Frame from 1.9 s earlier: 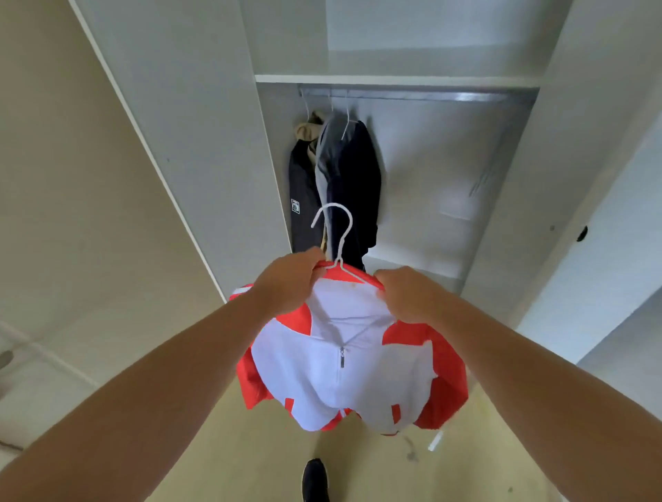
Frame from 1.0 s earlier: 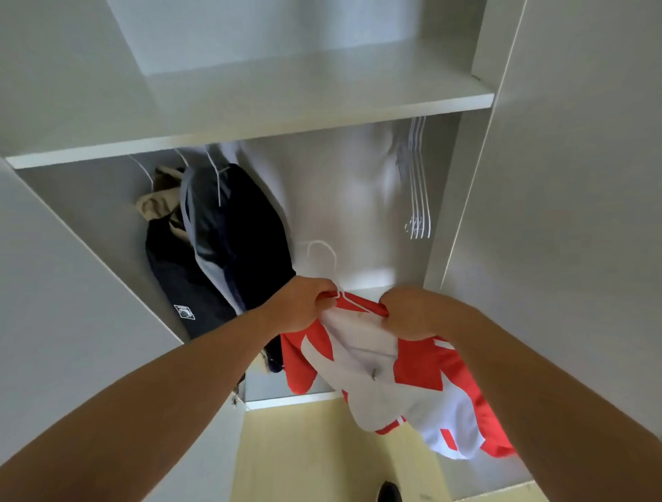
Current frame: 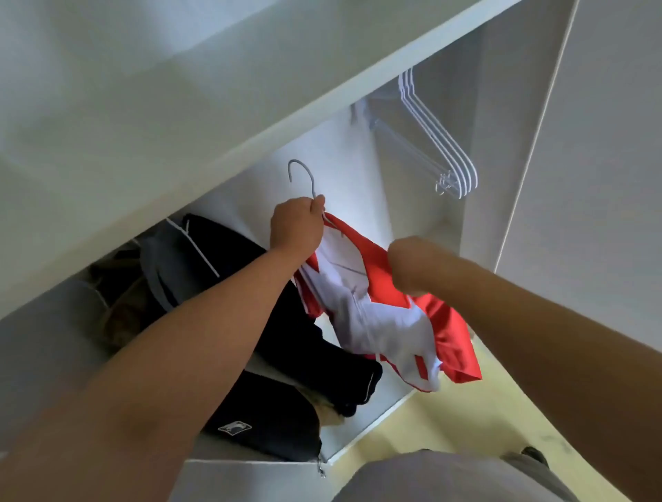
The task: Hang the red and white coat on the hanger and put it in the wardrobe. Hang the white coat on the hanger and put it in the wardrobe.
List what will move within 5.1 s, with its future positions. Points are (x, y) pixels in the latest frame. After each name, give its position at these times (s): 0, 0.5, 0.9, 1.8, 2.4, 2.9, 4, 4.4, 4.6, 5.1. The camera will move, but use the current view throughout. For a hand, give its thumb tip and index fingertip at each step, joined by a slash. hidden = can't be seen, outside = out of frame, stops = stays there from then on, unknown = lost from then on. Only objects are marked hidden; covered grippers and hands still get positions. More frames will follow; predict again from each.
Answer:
red and white jacket: (378, 305) (310, 310) (301, 321) (303, 322) (280, 271) (280, 271) hidden hidden hidden hidden
white wire hanger: (314, 195) (232, 190) (224, 195) (210, 204) (218, 207) hidden hidden hidden hidden hidden
left hand: (316, 191)/(315, 212) (236, 179)/(243, 195) (193, 173)/(214, 188) (228, 211)/(227, 215) (403, 231)/(392, 244) outside unknown
right hand: (409, 272)/(407, 274) (317, 280)/(318, 282) (279, 270)/(275, 254) (295, 281)/(289, 261) (457, 257)/(451, 276) outside unknown

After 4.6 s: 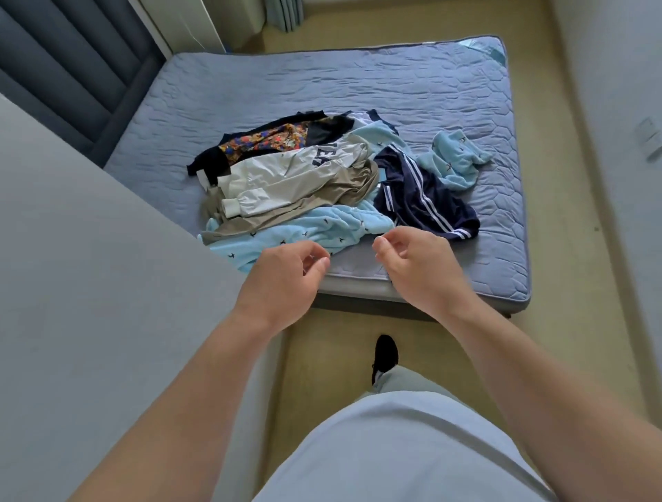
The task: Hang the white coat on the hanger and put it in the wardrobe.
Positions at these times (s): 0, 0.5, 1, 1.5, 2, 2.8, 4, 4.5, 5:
white jacket with dark letters: (290, 176) (290, 176) (290, 176) (290, 173) (292, 167) (297, 156) (324, 169) (305, 177) (298, 192)
left hand: (326, 259)/(329, 260) (307, 159)/(309, 164) (286, 178)/(284, 178) (274, 193)/(274, 184) (292, 187)/(291, 190) (304, 181)/(298, 176) (340, 113)/(346, 99) (347, 180)/(364, 167) (330, 224)/(358, 200)
right hand: (379, 239)/(375, 250) (347, 140)/(348, 155) (338, 146)/(339, 159) (316, 189)/(315, 198) (314, 194)/(313, 202) (331, 175)/(322, 167) (392, 150)/(386, 142) (356, 124)/(357, 151) (356, 153)/(350, 158)

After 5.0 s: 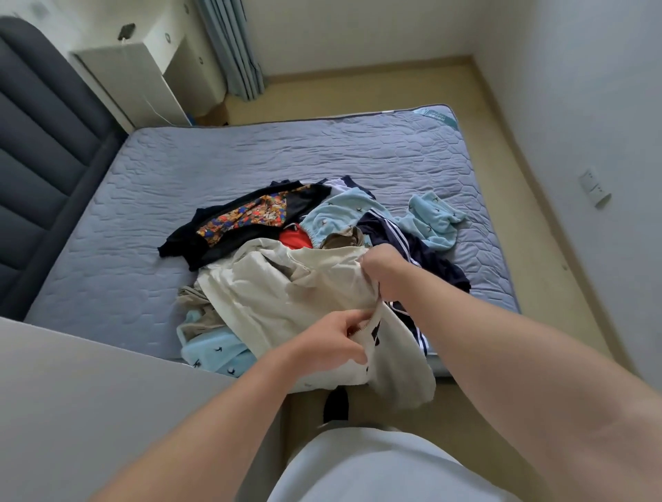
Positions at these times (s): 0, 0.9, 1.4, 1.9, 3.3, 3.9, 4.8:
white jacket with dark letters: (305, 300) (450, 254) (572, 295) outside hidden hidden hidden
left hand: (361, 360)/(386, 325) (443, 222)/(436, 199) outside unknown
right hand: (367, 262)/(359, 265) (556, 61)/(606, 77) outside unknown

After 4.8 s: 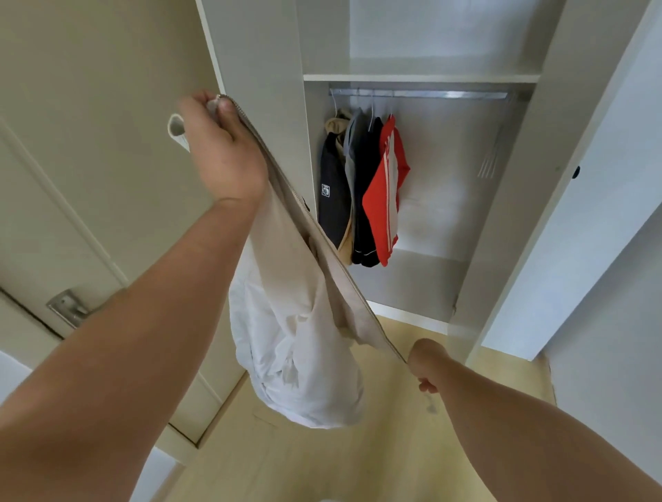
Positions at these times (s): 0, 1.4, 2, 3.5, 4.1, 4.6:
white jacket with dark letters: (300, 300) (366, 263) (403, 196) (442, 182) (432, 189) (433, 186)
left hand: (215, 108)/(219, 106) (341, 197)/(351, 170) (403, 162)/(415, 146) (455, 145)/(461, 147) (444, 151)/(448, 156) (431, 168)/(442, 165)
right hand: (417, 366)/(416, 369) (396, 158)/(395, 174) (418, 160)/(426, 166) (494, 148)/(500, 156) (475, 165)/(483, 168) (478, 160)/(476, 170)

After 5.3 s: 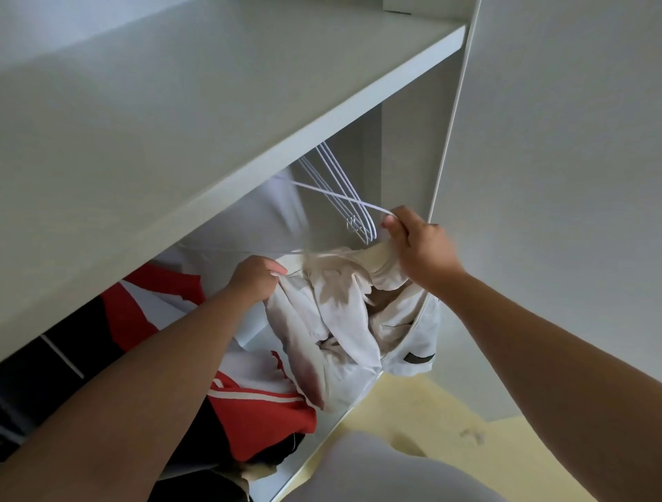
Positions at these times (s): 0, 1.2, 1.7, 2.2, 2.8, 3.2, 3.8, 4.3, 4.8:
white jacket with dark letters: (346, 321) (407, 339) (382, 332) (375, 317) (404, 330) (448, 325) (442, 333) (436, 354) (394, 353)
white wire hanger: (316, 190) (335, 212) (319, 218) (307, 205) (322, 206) (393, 177) (363, 207) (323, 242) (265, 268)
left hand: (269, 277)/(285, 273) (268, 277)/(258, 282) (274, 249)/(266, 254) (301, 218)/(305, 204) (306, 219)/(306, 223) (373, 189)/(376, 194) (371, 188)/(348, 220) (342, 233)/(284, 256) (282, 264)/(243, 280)
right hand: (389, 216)/(389, 224) (508, 203)/(493, 213) (485, 212)/(478, 209) (468, 216)/(458, 216) (503, 209)/(489, 209) (621, 198)/(592, 202) (532, 340)/(519, 299) (500, 238)/(513, 231) (478, 247)/(506, 253)

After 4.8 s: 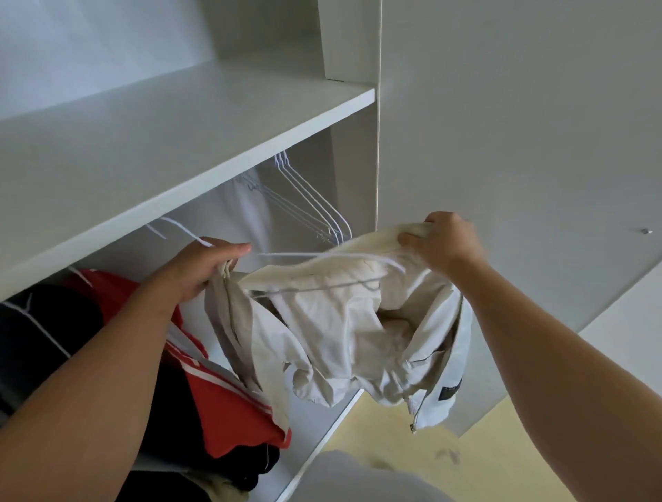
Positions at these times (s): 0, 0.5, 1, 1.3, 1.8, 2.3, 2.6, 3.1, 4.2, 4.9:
white jacket with dark letters: (341, 321) (338, 336) (326, 354) (343, 350) (354, 336) (358, 365) (364, 368) (386, 356) (386, 359) (402, 357)
white wire hanger: (238, 254) (270, 271) (307, 239) (314, 251) (294, 227) (326, 236) (339, 234) (370, 218) (404, 238) (392, 230)
left hand: (251, 249)/(220, 265) (294, 268)/(259, 291) (330, 232)/(299, 264) (342, 250)/(296, 274) (320, 218)/(271, 248) (353, 235)/(317, 261) (365, 235)/(320, 258) (290, 251)/(280, 267) (280, 237)/(268, 283) (348, 245)/(353, 241)
right hand: (401, 238)/(422, 242) (390, 236)/(410, 246) (326, 326)/(331, 316) (419, 289)/(406, 266) (452, 304)/(458, 300) (384, 267)/(413, 287) (383, 258)/(396, 272) (428, 235)/(430, 243) (408, 246)/(407, 256) (395, 236)/(397, 238)

